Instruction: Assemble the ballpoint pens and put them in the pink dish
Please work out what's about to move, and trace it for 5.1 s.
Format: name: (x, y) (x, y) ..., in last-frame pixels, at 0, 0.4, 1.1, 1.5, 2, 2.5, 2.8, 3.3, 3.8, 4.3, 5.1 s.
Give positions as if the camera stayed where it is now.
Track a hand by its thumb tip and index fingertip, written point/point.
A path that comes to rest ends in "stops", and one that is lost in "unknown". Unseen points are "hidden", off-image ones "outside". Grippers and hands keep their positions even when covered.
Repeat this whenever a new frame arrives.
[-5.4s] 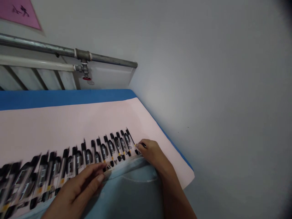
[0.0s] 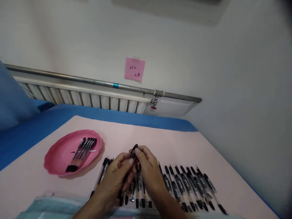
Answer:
black pen with clear barrel: (130, 161) (133, 165) (126, 161) (127, 162) (126, 161) (128, 160) (126, 162) (129, 164) (122, 162) (128, 163) (131, 166)
thin black ink refill: hidden hidden hidden hidden hidden hidden hidden (133, 155) (122, 146) (131, 150) (135, 154)
black pen cap: (134, 150) (138, 150) (139, 151) (140, 151) (140, 152) (140, 153) (141, 153) (150, 148) (135, 161) (149, 150) (146, 150)
left hand: (133, 157)/(135, 159) (136, 158)/(137, 161) (130, 156)/(131, 160) (130, 156)/(129, 165) (129, 156)/(128, 165) (129, 155)/(128, 164) (129, 156)/(127, 166) (131, 158)/(133, 165) (123, 152)/(125, 153) (130, 158)/(134, 158) (133, 161)/(134, 168)
right hand: (138, 149)/(133, 154) (134, 149)/(132, 157) (133, 148)/(133, 152) (131, 149)/(130, 153) (130, 150)/(128, 151) (128, 151)/(129, 154) (129, 150)/(129, 152) (139, 143)/(138, 143) (125, 159)/(123, 158) (137, 146)/(136, 144) (136, 149)/(138, 151)

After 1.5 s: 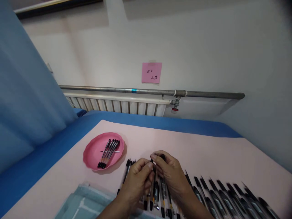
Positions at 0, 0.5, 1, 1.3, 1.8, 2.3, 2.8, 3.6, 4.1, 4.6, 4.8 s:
black pen with clear barrel: (149, 167) (149, 166) (150, 165) (149, 167) (151, 169) (144, 166) (150, 168) (153, 171) (146, 178) (133, 145) (139, 145)
thin black ink refill: hidden hidden hidden hidden (154, 160) (143, 150) (152, 155) (157, 160) (170, 157) (154, 149) (148, 146)
black pen cap: (162, 157) (162, 158) (162, 159) (163, 158) (173, 154) (157, 167) (173, 156) (169, 157) (164, 147) (160, 139) (159, 137)
left hand: (152, 161)/(151, 171) (151, 161)/(150, 170) (150, 159)/(150, 169) (150, 161)/(149, 171) (153, 163)/(156, 171) (144, 157)/(147, 157) (152, 163)/(156, 163) (155, 167)/(156, 174) (154, 174)/(151, 182) (138, 138)/(138, 138) (144, 136)/(143, 137)
right hand: (152, 154)/(151, 158) (152, 154)/(150, 156) (150, 156)/(150, 159) (151, 154)/(151, 156) (160, 148)/(159, 148) (147, 163)/(145, 163) (159, 151)/(157, 149) (158, 154)/(160, 156) (183, 144)/(186, 147) unknown

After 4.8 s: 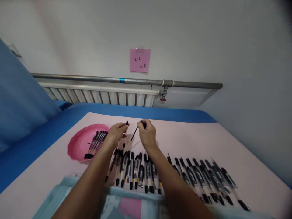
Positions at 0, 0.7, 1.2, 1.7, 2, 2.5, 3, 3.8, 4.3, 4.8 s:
black pen with clear barrel: (125, 134) (131, 143) (141, 141) (137, 139) (126, 139) stops
thin black ink refill: (134, 134) (128, 140) (128, 140) (128, 140) (127, 141) hidden hidden hidden hidden hidden
black pen cap: (144, 125) (136, 129) (140, 134) (138, 135) (132, 133) (131, 136) (131, 137) (131, 135) (129, 140) (127, 140)
left hand: (130, 125)/(129, 126) (126, 132)/(126, 130) (128, 139)/(126, 139) (126, 134)/(125, 136) (125, 131)/(125, 133) (125, 137)/(125, 134) (124, 136)/(125, 134) (124, 136)/(125, 134) (124, 137)/(125, 135) (93, 132)/(93, 132)
right hand: (141, 122)/(140, 124) (132, 128)/(130, 129) (140, 135)/(139, 135) (137, 136)/(137, 136) (129, 134)/(130, 135) (128, 137)/(128, 138) (128, 139)/(128, 139) (131, 138)/(130, 130) (131, 140)/(129, 138) (135, 133)/(132, 130)

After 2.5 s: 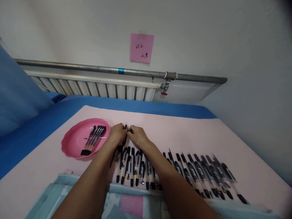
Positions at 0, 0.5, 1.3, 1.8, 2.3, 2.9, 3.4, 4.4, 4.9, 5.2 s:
black pen with clear barrel: hidden hidden hidden hidden hidden (89, 125) (140, 123) (136, 125) stops
black pen cap: hidden hidden hidden hidden hidden (91, 120) (145, 114) (150, 116) stops
left hand: (125, 132)/(124, 128) (123, 131)/(124, 128) (123, 131)/(124, 129) (124, 131)/(124, 129) (90, 127)/(90, 126) (92, 127)/(90, 131) (142, 127)/(143, 124) (140, 127)/(138, 126) (139, 124)/(138, 131) (138, 124)/(137, 132)
right hand: (128, 132)/(128, 133) (128, 134)/(128, 134) (131, 133)/(130, 125) (131, 135)/(129, 133) (136, 128)/(133, 125) (134, 126)/(131, 125) (145, 114)/(139, 120) (140, 114)/(141, 120) (140, 113)/(143, 117) (141, 113)/(141, 117)

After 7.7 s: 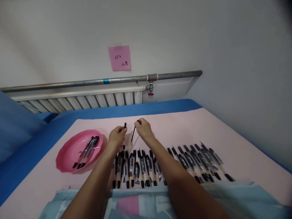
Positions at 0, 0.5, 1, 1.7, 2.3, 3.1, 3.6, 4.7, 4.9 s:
black pen with clear barrel: (125, 135) (127, 137) (126, 139) (126, 139) (125, 140) (125, 142) (125, 142) hidden hidden
black pen with clear barrel: hidden hidden hidden hidden hidden hidden (103, 126) (133, 120) (131, 119)
thin black ink refill: (133, 134) (132, 138) (129, 140) (128, 138) hidden hidden hidden hidden hidden
black pen cap: (139, 122) (136, 125) (133, 129) (133, 132) (130, 137) stops
black pen cap: hidden hidden hidden hidden hidden hidden (105, 120) (149, 104) (144, 109)
left hand: (126, 128)/(127, 131) (128, 130)/(128, 131) (127, 136)/(125, 134) (126, 139)/(126, 137) (125, 139)/(126, 138) (83, 149)/(83, 151) (102, 131)/(105, 132) (136, 119)/(135, 117) (134, 119)/(133, 117)
right hand: (136, 122)/(137, 125) (133, 126)/(133, 127) (132, 130)/(131, 130) (130, 136)/(132, 137) (132, 137)/(129, 136) (131, 130)/(128, 129) (121, 122)/(118, 123) (143, 104)/(144, 105) (133, 107)/(135, 112)

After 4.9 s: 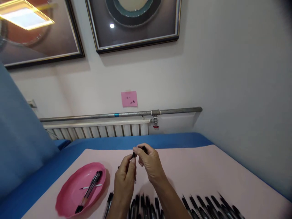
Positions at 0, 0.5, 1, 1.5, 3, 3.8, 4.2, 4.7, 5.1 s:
black pen with clear barrel: (132, 158) (136, 160) (134, 161) (135, 160) (134, 161) (133, 170) (131, 172) (138, 172) (139, 175)
thin black ink refill: hidden hidden hidden hidden (137, 152) (147, 153) (150, 167) (145, 173) (142, 175)
black pen cap: (144, 149) (147, 148) (144, 150) (146, 149) (149, 148) (168, 144) (161, 154) (151, 159) (147, 162)
left hand: (135, 159)/(135, 155) (139, 159)/(140, 161) (137, 160)/(137, 161) (138, 159)/(139, 163) (136, 160)/(138, 161) (137, 169)/(138, 174) (135, 165)/(134, 169) (140, 168)/(139, 169) (136, 167)/(134, 166)
right hand: (135, 147)/(136, 151) (138, 149)/(139, 151) (135, 150)/(138, 153) (136, 149)/(135, 151) (139, 146)/(135, 147) (158, 141)/(159, 143) (156, 151)/(156, 154) (148, 160)/(147, 162) (145, 162)/(144, 164)

